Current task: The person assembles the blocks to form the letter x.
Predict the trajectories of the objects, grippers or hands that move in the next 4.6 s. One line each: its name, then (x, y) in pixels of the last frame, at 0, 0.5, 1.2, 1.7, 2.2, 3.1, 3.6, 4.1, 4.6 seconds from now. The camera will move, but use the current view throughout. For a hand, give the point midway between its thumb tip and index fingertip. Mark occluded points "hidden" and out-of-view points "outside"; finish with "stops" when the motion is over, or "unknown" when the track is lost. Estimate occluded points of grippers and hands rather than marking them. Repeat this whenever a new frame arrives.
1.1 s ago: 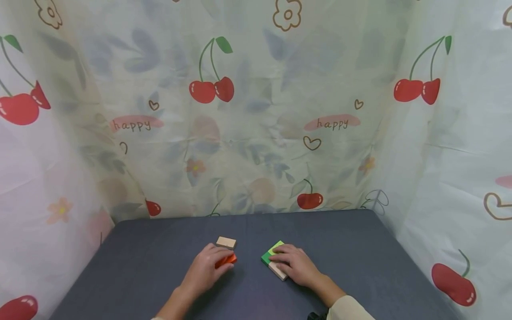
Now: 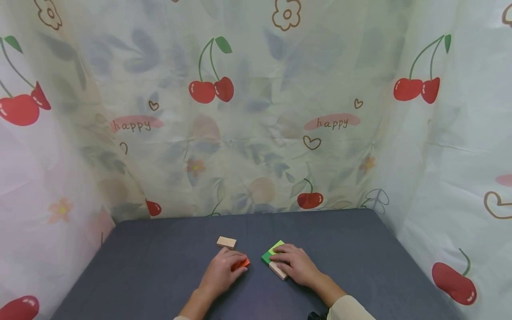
orange rectangular block: (241, 265) (248, 266) (255, 265) stops
left hand: (249, 259) (255, 260) (262, 261) (265, 261) (264, 261) (265, 258) (265, 258) (260, 257) (256, 257)

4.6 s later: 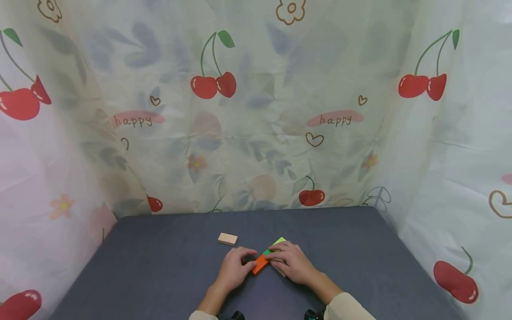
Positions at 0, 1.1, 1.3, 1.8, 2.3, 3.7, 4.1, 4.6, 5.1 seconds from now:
left hand: (257, 254) (257, 255) (257, 255) (249, 247) (239, 243) (234, 239) stops

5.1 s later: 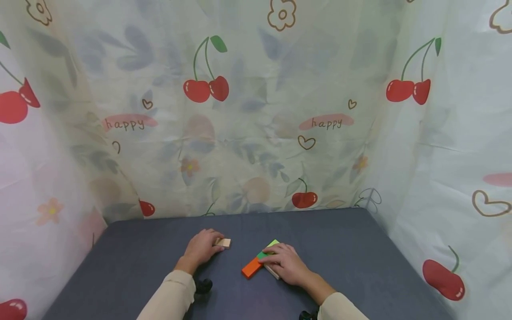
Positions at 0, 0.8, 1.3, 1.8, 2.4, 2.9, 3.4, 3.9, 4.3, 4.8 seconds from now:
plain wooden rectangular block: (222, 242) (222, 242) (220, 245) (224, 248) (227, 249) (231, 249) (236, 248) (241, 251) (246, 253) (250, 252)
left hand: (226, 240) (224, 240) (223, 243) (227, 245) (230, 247) (234, 245) (238, 245) (244, 247) (248, 248) (252, 248)

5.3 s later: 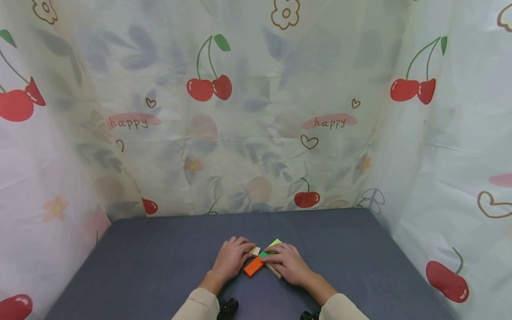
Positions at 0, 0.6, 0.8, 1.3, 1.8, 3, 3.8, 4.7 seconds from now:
left hand: (255, 246) (256, 247) (256, 248) (258, 250) (259, 250) (258, 250) (255, 250) (241, 250)

